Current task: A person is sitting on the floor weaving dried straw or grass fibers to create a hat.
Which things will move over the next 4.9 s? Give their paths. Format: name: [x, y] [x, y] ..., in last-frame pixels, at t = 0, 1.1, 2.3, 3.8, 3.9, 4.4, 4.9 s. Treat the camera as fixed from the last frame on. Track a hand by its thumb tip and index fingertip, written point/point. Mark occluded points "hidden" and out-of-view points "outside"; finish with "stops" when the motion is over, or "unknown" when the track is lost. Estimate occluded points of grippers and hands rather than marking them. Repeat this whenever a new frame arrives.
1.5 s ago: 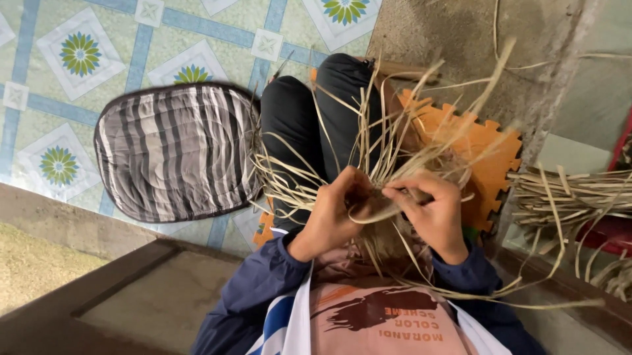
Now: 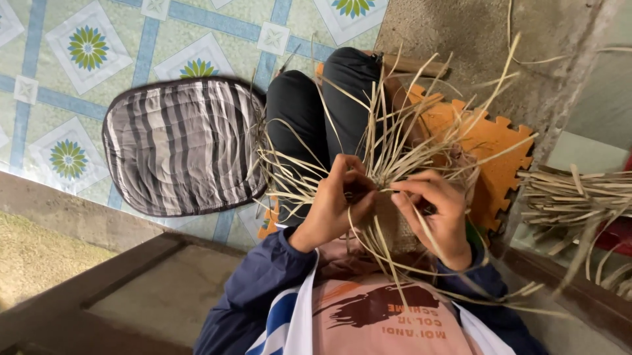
left hand: [377, 194]/[365, 172] [377, 198]/[369, 172] [379, 193]/[384, 180] [376, 191]/[361, 169] [380, 194]/[363, 171] [372, 164]/[358, 145] [382, 170]/[376, 151]
right hand: [396, 189]/[391, 186] [386, 204]/[389, 205] [392, 183]/[389, 180] [386, 207]/[379, 203] [388, 202]/[385, 205] [409, 167]/[432, 164] [385, 208]/[411, 195]

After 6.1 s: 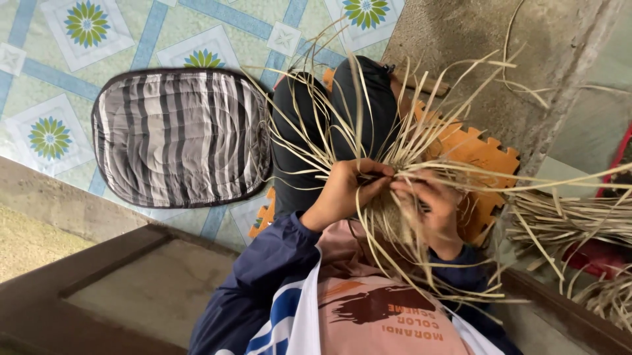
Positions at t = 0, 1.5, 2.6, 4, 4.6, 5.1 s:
left hand: [390, 181]/[394, 174] [387, 181]/[374, 166] [395, 193]/[396, 188] [405, 203]/[405, 193] [392, 192]/[397, 183] [383, 197]/[388, 188]
right hand: [395, 185]/[392, 177] [391, 194]/[390, 194] [396, 209]/[394, 209] [417, 192]/[406, 188] [407, 174]/[415, 175] [394, 183]/[399, 178]

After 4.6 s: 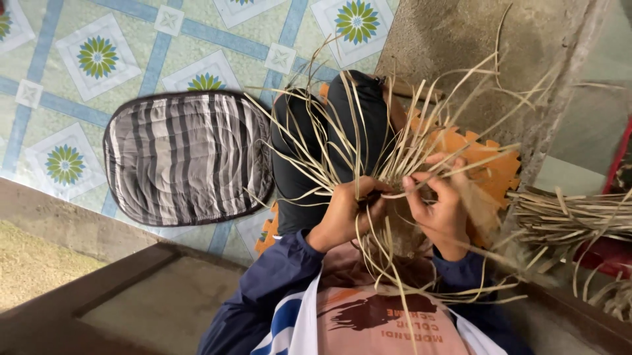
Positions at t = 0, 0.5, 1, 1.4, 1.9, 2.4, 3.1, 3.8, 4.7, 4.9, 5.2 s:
left hand: [387, 198]/[391, 189] [378, 203]/[382, 194] [381, 201]/[379, 187] [375, 197]/[377, 180] [374, 193]/[367, 172] [380, 205]/[374, 182] [383, 194]/[370, 167] [387, 181]/[378, 164] [373, 79]/[361, 67] [405, 156]/[399, 141] [378, 172]/[381, 161]
right hand: [402, 180]/[409, 180] [389, 189]/[393, 184] [390, 192]/[388, 186] [386, 186]/[391, 184] [383, 213]/[378, 205] [396, 191]/[408, 172] [385, 230]/[440, 167] [357, 234]/[353, 222] outside [573, 257]/[579, 239] [356, 244]/[362, 231]

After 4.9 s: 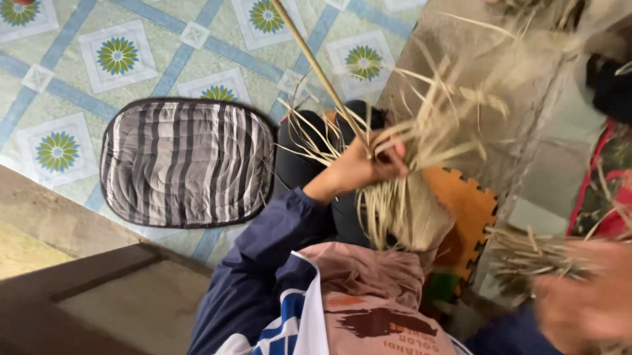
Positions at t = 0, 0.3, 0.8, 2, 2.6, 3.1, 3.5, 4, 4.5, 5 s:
left hand: [406, 170]/[402, 157] [378, 186]/[381, 176] [185, 111]/[158, 136] [382, 189]/[383, 187] [384, 192]/[381, 199] [387, 192]/[385, 190] [389, 196]/[382, 189] [382, 191]/[379, 179] [385, 199]/[381, 181] [378, 204]/[373, 184]
right hand: [541, 280]/[545, 264] [350, 253]/[357, 241] [344, 249]/[355, 240] [370, 226]/[367, 219] [388, 199]/[390, 190] [383, 210]/[383, 204] [375, 215]/[387, 205] [386, 201]/[390, 189] [391, 184]/[395, 189] [382, 212]/[379, 214]

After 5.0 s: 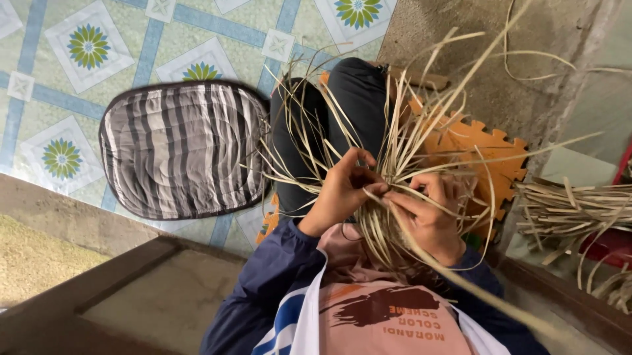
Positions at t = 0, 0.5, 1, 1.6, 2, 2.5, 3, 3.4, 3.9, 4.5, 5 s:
left hand: [385, 185]/[377, 164] [393, 186]/[378, 169] [388, 183]/[372, 166] [383, 149]/[365, 139] [396, 169]/[398, 159] [400, 186]/[401, 176] [392, 183]/[393, 178] [388, 179]/[386, 169] [390, 179]/[378, 166] [382, 188]/[378, 165] [388, 194]/[374, 168]
right hand: [390, 194]/[387, 196] [399, 184]/[392, 184] [405, 195]/[402, 191] [398, 221]/[406, 221] [610, 224]/[623, 229] [388, 184]/[389, 179] [400, 159]/[396, 152] [397, 171]/[404, 164] [402, 163]/[407, 162] [378, 169]/[383, 167] [389, 206]/[388, 208]

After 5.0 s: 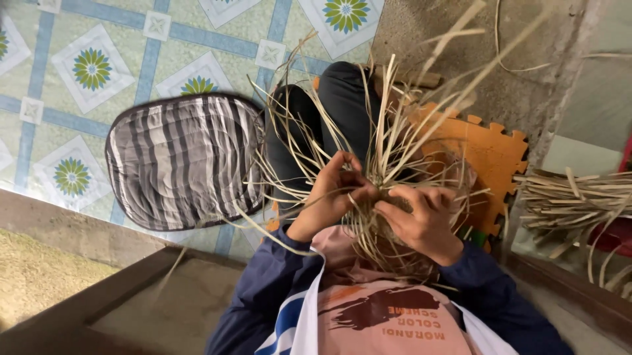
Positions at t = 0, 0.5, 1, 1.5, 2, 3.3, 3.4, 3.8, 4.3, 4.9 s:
left hand: [377, 194]/[363, 170] [375, 188]/[360, 167] [384, 202]/[370, 180] [373, 193]/[364, 181] [384, 191]/[380, 181] [385, 197]/[391, 187] [386, 196]/[393, 185] [387, 192]/[395, 186] [385, 195]/[394, 192] [384, 194]/[394, 185]
right hand: [380, 206]/[379, 208] [397, 201]/[377, 199] [381, 169]/[380, 173] [397, 196]/[394, 192] [383, 212]/[389, 211] [408, 181]/[408, 171] [410, 178]/[411, 170] unknown

